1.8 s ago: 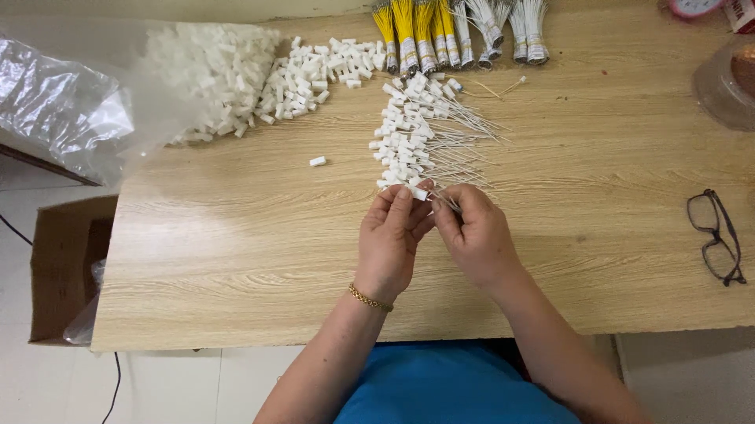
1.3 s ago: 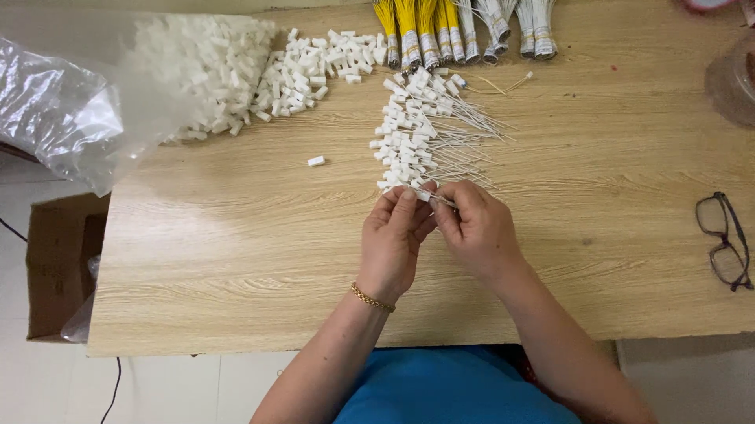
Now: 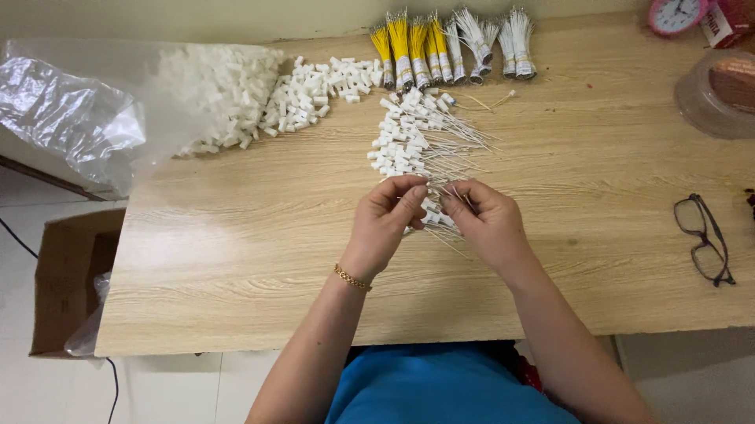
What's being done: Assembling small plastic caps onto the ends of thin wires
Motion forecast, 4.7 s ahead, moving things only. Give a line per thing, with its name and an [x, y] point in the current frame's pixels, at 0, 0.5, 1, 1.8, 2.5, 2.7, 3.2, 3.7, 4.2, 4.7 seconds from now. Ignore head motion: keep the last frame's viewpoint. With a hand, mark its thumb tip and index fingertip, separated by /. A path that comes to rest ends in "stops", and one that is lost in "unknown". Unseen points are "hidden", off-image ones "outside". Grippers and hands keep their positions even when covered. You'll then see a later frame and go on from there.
bunch of thin white wires: [454, 194] [454, 200] [453, 203] [452, 203] [444, 192] [441, 190] [444, 165] [453, 168] [450, 210] [452, 212]
small white plastic cap: [352, 98] [352, 98] [352, 98] [352, 98] [352, 98] [352, 98] [368, 126] [389, 160] [415, 205] [421, 212]
left hand: [421, 191]/[423, 181] [424, 196]/[426, 191] [403, 187]/[408, 174] [414, 191]/[414, 180] [414, 181]/[415, 173] [414, 179]/[414, 173] [358, 105]/[356, 90] [348, 135]/[354, 130] [413, 208]/[413, 196] [420, 211]/[422, 209]
right hand: [447, 200]/[445, 190] [439, 203]/[438, 200] [439, 202]/[439, 202] [443, 204]/[443, 203] [434, 195]/[436, 192] [433, 189]/[436, 189] [439, 162]/[434, 167] [445, 169]/[444, 168] [435, 209]/[433, 207] [437, 217]/[439, 212]

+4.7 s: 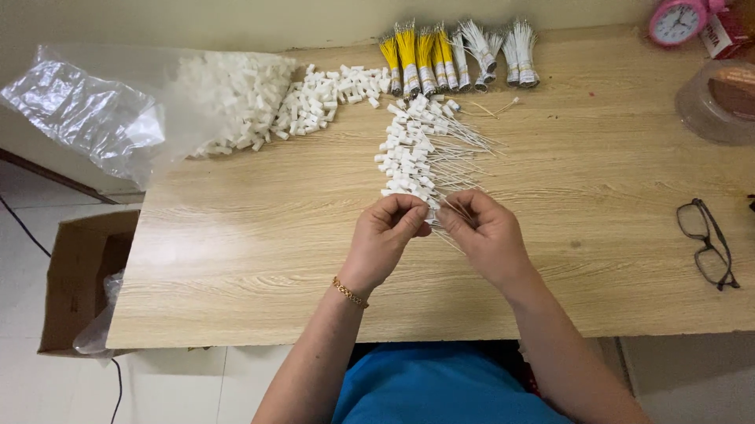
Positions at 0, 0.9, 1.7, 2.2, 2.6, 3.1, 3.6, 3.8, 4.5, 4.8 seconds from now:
bunch of thin white wires: [455, 210] [462, 208] [451, 212] [450, 190] [454, 173] [453, 191] [462, 210] [460, 212] [461, 215] [458, 222]
small white plastic cap: [373, 102] [373, 102] [373, 102] [373, 102] [383, 124] [398, 160] [420, 208] [427, 213] [419, 210] [424, 215]
left hand: [424, 209]/[426, 207] [413, 205]/[417, 197] [419, 204]/[420, 202] [377, 122]/[366, 115] [387, 103]/[378, 99] [391, 174]/[392, 165] [412, 213]/[414, 202] [418, 213]/[422, 208] [407, 200]/[419, 203] [412, 202]/[424, 206]
right hand: [440, 214]/[443, 210] [445, 210]/[448, 210] [440, 211]/[440, 216] [444, 187]/[439, 186] [450, 173]/[452, 169] [438, 194]/[440, 192] [447, 210]/[445, 207] [441, 213]/[442, 209] [447, 217]/[446, 210] [438, 220]/[436, 214]

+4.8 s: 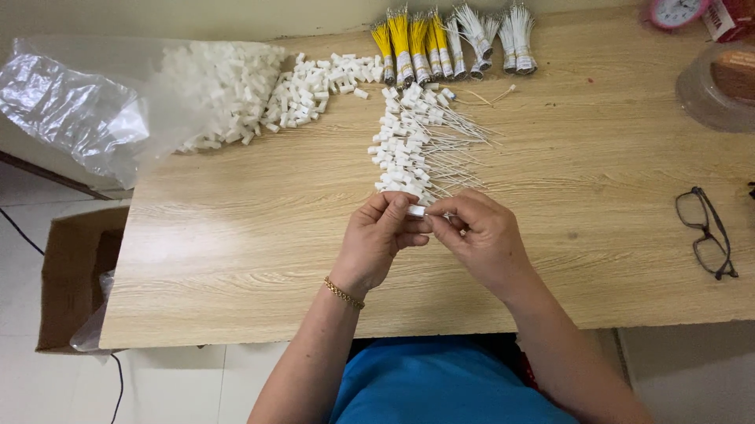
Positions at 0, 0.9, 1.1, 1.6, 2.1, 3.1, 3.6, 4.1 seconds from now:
bunch of thin white wires: [451, 219] [442, 203] [437, 193] [449, 165] [442, 186] [447, 209] stops
small white plastic cap: [416, 211] [418, 196] [408, 187] hidden hidden hidden hidden hidden
small white plastic cap: [360, 93] [360, 93] [360, 93] [372, 130] [388, 176] [404, 200] [410, 204] [415, 204]
left hand: [404, 198]/[417, 201] [410, 184]/[415, 192] [368, 113]/[368, 106] [366, 104]/[363, 99] [376, 172]/[390, 170] [390, 187]/[405, 191] [399, 188]/[409, 193] [406, 188]/[413, 195]
right hand: [430, 217]/[428, 210] [430, 204]/[430, 203] [435, 188]/[425, 190] [450, 165]/[447, 166] [430, 189]/[429, 185] [439, 206]/[437, 209] [430, 208]/[430, 206] [434, 206]/[439, 208]

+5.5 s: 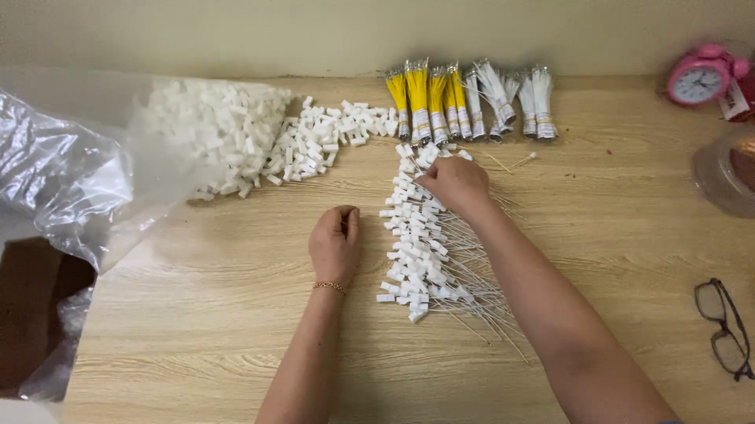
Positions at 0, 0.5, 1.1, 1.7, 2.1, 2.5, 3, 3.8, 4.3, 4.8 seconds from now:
bundle of yellow wires: [419, 102] [419, 102] [419, 102] [417, 90] [432, 66] [457, 169] [469, 326] [483, 362] [473, 346] [464, 349]
white paper wrapper: [421, 125] [421, 125] [421, 125] [431, 99] [437, 81] [494, 191] [490, 295] [499, 327] [487, 315] [481, 324]
thin yellow rubber band: hidden hidden hidden hidden hidden hidden [494, 297] [506, 339] [497, 328] [487, 335]
left hand: [354, 212]/[354, 211] [357, 213]/[356, 213] [358, 213]/[359, 212] [357, 212]/[357, 210] [358, 216]/[358, 214] [372, 237]/[356, 211] [496, 343]/[487, 295] [496, 364]/[510, 341] [483, 352]/[493, 337] [478, 357]/[471, 323]
right hand: [420, 183]/[429, 184] [440, 174]/[444, 176] [448, 113]/[449, 110] [413, 115]/[430, 101] [429, 64]/[430, 70] [484, 167]/[464, 165] [523, 320]/[522, 300] [526, 349]/[530, 355] [522, 348]/[529, 353] [498, 356]/[502, 349]

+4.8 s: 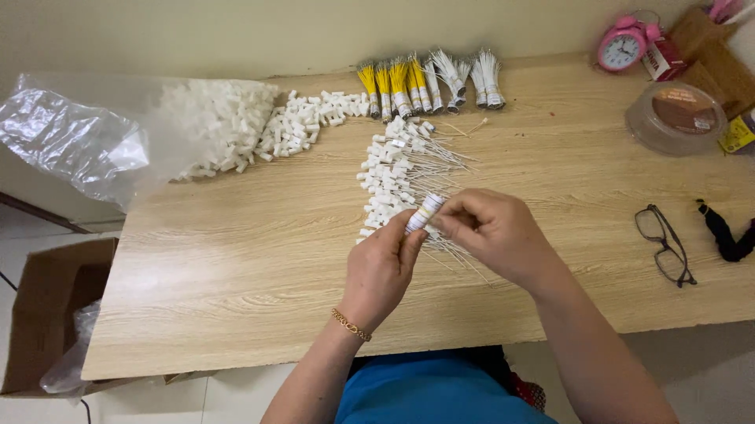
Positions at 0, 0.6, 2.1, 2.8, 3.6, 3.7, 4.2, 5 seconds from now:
bundle of yellow wires: [412, 231] [405, 231] [431, 256] [439, 243] [425, 258] [439, 255] [444, 258] [555, 199]
white paper wrapper: [425, 213] [414, 205] [432, 240] [448, 219] [441, 240] [450, 230] [558, 368] hidden
left hand: [421, 233]/[417, 213] [403, 223]/[422, 211] [428, 254]/[438, 259] [437, 256]/[428, 212] [432, 274]/[426, 257] [431, 279]/[428, 257] [442, 279]/[433, 242] [396, 268]/[396, 242]
right hand: [432, 222]/[436, 220] [426, 215]/[425, 209] [526, 187]/[525, 188] [449, 230]/[445, 227] [440, 229]/[438, 220] [456, 215]/[455, 214] [596, 322]/[600, 299] [569, 214]/[570, 211]

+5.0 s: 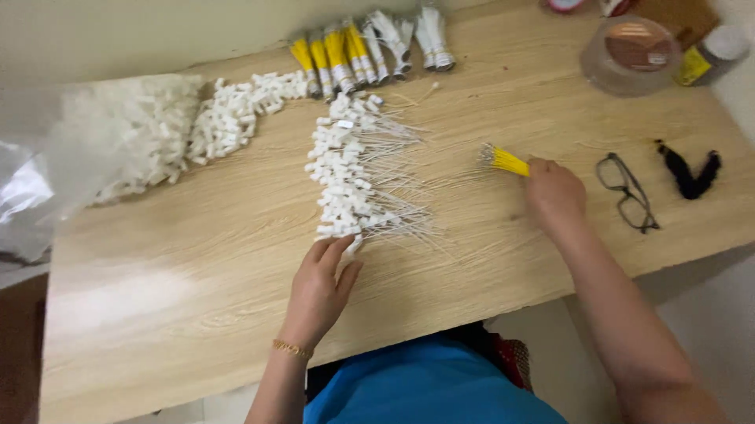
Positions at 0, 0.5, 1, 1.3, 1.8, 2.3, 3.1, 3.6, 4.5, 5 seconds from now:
bundle of yellow wires: [514, 164] [508, 168] [508, 170] [512, 175] [521, 185] stops
small bunch of yellow wires: hidden hidden hidden hidden [511, 161] [526, 145] [535, 127] [506, 180] [480, 238] [425, 224]
left hand: [358, 265]/[354, 237] [396, 260]/[400, 237] [437, 276]/[444, 257] [442, 278]/[450, 258] [493, 256]/[503, 228] [520, 223]/[523, 175] [533, 224]/[522, 172] [466, 179]/[462, 147] [346, 239]/[339, 228] [360, 233]/[350, 223]
right hand: [531, 176]/[532, 172] [508, 170]/[519, 153] [506, 193]/[512, 177] [510, 175]/[522, 158] [511, 170]/[517, 163] [532, 154]/[529, 151] [529, 139]/[529, 145] [524, 196]/[509, 189] [461, 238]/[464, 239] [407, 224]/[411, 223]

